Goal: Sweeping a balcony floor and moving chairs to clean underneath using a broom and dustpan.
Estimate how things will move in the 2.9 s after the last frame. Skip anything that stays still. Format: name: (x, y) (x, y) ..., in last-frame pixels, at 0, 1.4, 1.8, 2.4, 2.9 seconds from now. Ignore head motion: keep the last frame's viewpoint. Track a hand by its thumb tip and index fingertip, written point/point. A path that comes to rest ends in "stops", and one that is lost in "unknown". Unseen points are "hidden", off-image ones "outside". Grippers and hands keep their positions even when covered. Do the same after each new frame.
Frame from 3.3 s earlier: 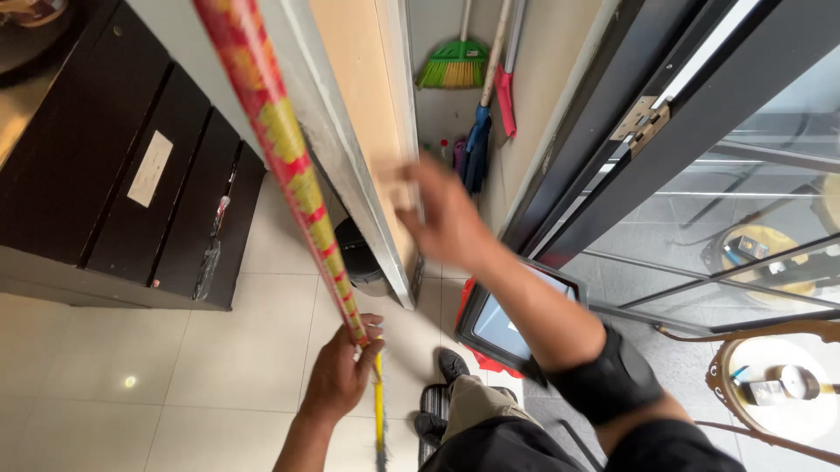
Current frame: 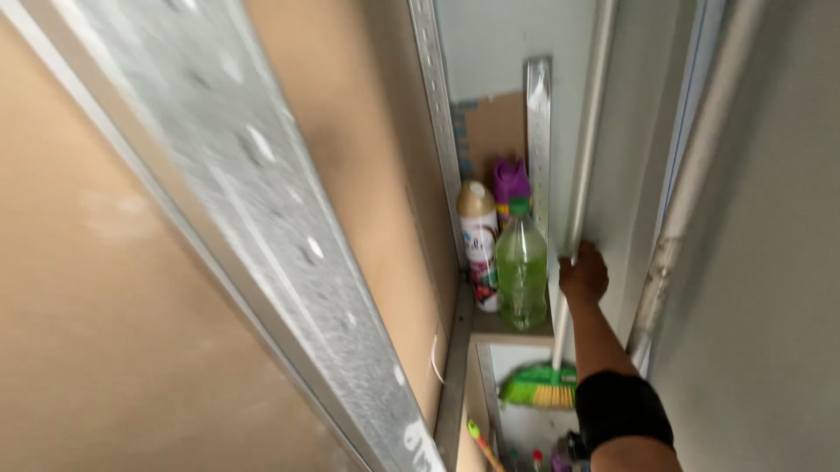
green broom with white handle: (570, 269) (583, 298) (563, 347) outside hidden
metal-framed closet door: (171, 302) (171, 302) (171, 302) outside outside
right hand: (561, 258)/(577, 248) (567, 292)/(590, 289) (549, 346)/(563, 335) outside unknown

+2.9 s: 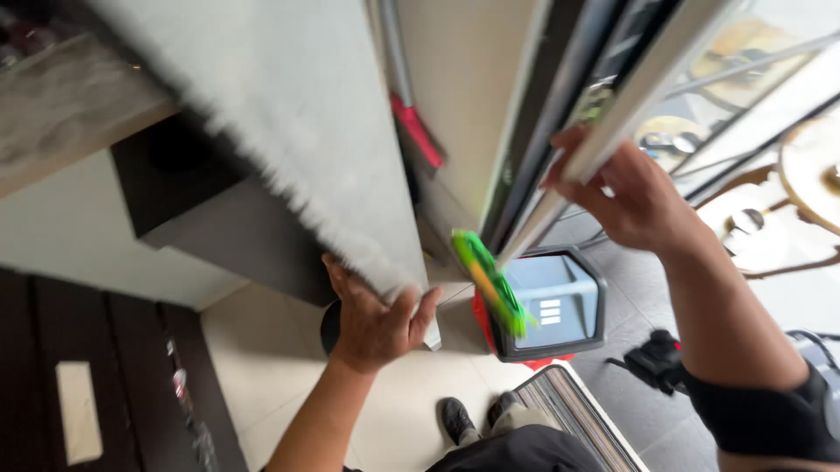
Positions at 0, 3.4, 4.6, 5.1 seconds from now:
green broom with white handle: (558, 197) outside outside outside
right hand: (566, 186)/(562, 146) outside outside outside

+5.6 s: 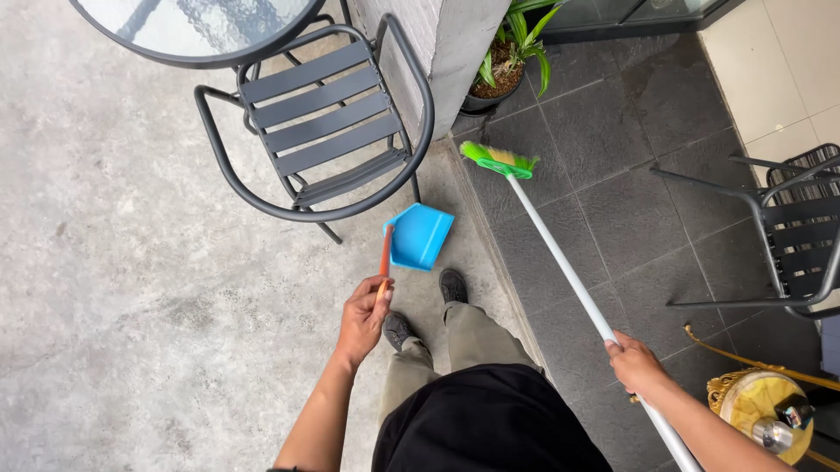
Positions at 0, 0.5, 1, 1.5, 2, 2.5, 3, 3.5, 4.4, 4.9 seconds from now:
green broom with white handle: (584, 299) (509, 235) (533, 225) (545, 238) (492, 243) (482, 342) (499, 308) (524, 225) (506, 159) (459, 142)
blue dustpan with orange handle: (407, 236) (394, 276) (431, 218) (473, 187) (427, 216) (429, 249) (413, 260) (380, 261) stops
left hand: (390, 291)/(394, 302) (347, 313)/(359, 307) (379, 255)/(383, 252) (424, 239)/(429, 248) (372, 246)/(378, 255) (382, 253)/(376, 258) (379, 264)/(368, 259) (350, 202)/(344, 205) (301, 162)/(294, 164) (279, 167)/(273, 171)
right hand: (608, 340)/(606, 332) (538, 270)/(538, 252) (566, 266)/(557, 246) (578, 290)/(572, 270) (515, 301)/(514, 279) (494, 449)/(504, 417) (481, 314)/(497, 300) (504, 214)/(514, 211) (508, 160)/(503, 163) (449, 137)/(446, 141)

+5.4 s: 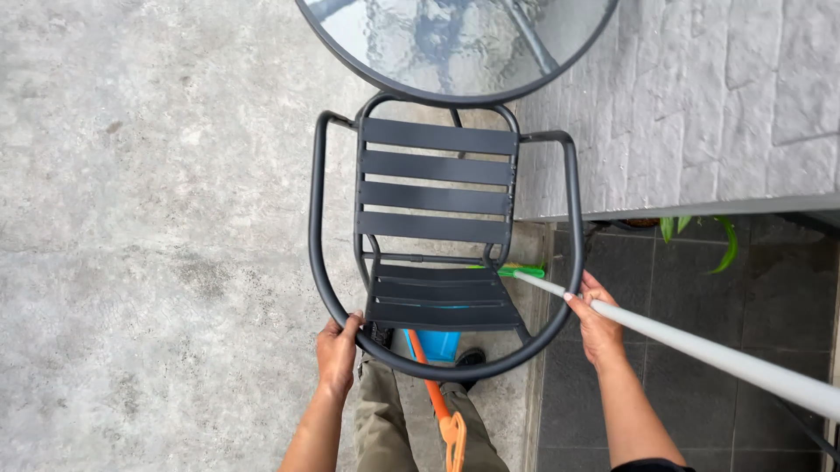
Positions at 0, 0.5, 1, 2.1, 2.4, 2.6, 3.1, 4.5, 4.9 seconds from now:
green broom with white handle: (604, 308) (567, 290) (560, 268) (598, 332) (606, 320) (617, 360) outside outside outside
blue dustpan with orange handle: (427, 349) (427, 349) (427, 349) (427, 349) (427, 349) (427, 349) (607, 439) outside (570, 460)
dark gray slatted metal chair: (433, 223) (433, 224) (425, 199) (436, 176) (441, 174) (449, 166) stops
left hand: (358, 312)/(357, 313) (312, 271)/(304, 274) (299, 241)/(290, 244) (351, 177)/(345, 181) (357, 190)/(359, 200) (343, 224)/(354, 225) outside/(528, 469) outside outside
right hand: (571, 296)/(587, 306) (564, 283)/(574, 286) (554, 262)/(566, 262) (593, 326)/(589, 318) (603, 324)/(600, 316) (613, 362)/(610, 356) outside outside outside

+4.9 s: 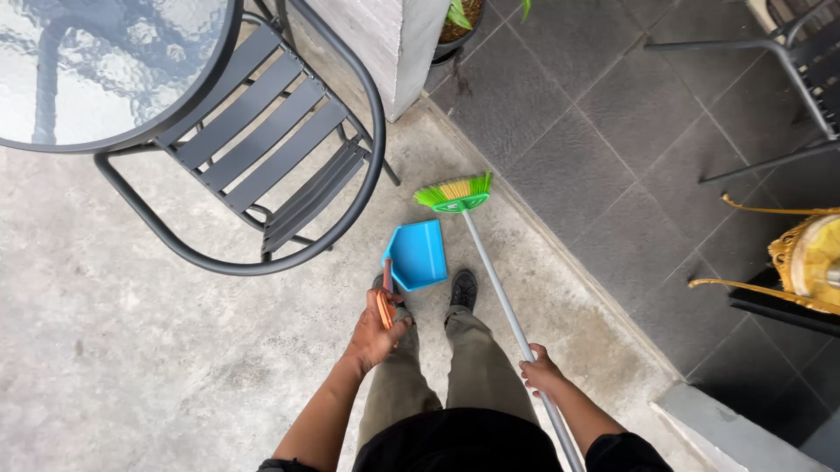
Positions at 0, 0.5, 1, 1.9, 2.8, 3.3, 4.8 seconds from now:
green broom with white handle: (505, 304) (596, 212) (600, 249) (573, 310) (563, 208) (508, 381) (356, 297)
blue dustpan with orange handle: (407, 257) (473, 213) (515, 195) (521, 218) (457, 230) (419, 296) (282, 391)
left hand: (406, 323)/(390, 297) (449, 278)/(432, 268) (492, 266)/(482, 253) (487, 264)/(478, 255) (424, 291)/(415, 288) (402, 327)/(392, 327) outside
right hand: (524, 364)/(535, 346) (624, 233)/(608, 214) (663, 303)/(654, 290) (644, 357)/(637, 344) (595, 232)/(582, 211) (567, 460)/(566, 438) (397, 356)/(402, 335)

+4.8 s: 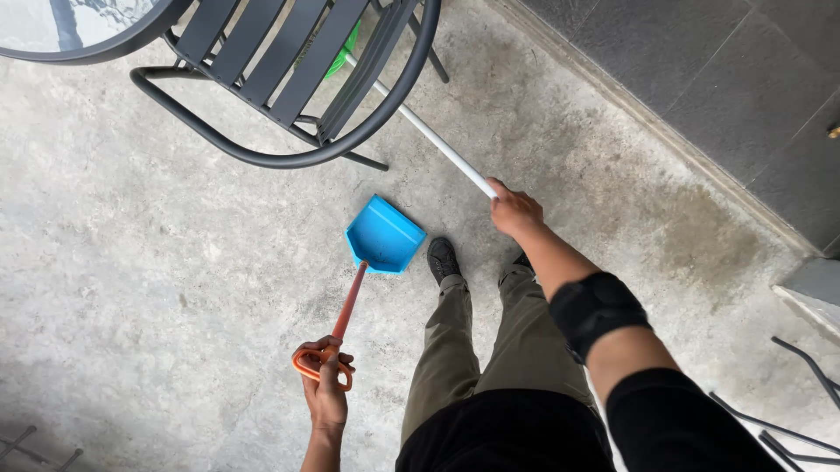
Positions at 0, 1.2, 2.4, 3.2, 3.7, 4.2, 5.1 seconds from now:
green broom with white handle: (440, 144) outside (733, 318) (695, 266) (693, 319) (577, 307) (422, 395)
blue dustpan with orange handle: (378, 245) (635, 316) (545, 232) (541, 194) (538, 209) (466, 228) (295, 411)
left hand: (334, 357)/(324, 344) (546, 368)/(538, 352) (505, 283)/(489, 267) (518, 247)/(511, 234) (493, 254)/(488, 243) (442, 271)/(436, 259) (283, 466)/(283, 459)
right hand: (501, 207)/(502, 185) outside (717, 321)/(725, 305) (690, 264)/(687, 261) (689, 324)/(687, 316) (573, 311)/(572, 305) (407, 392)/(405, 388)

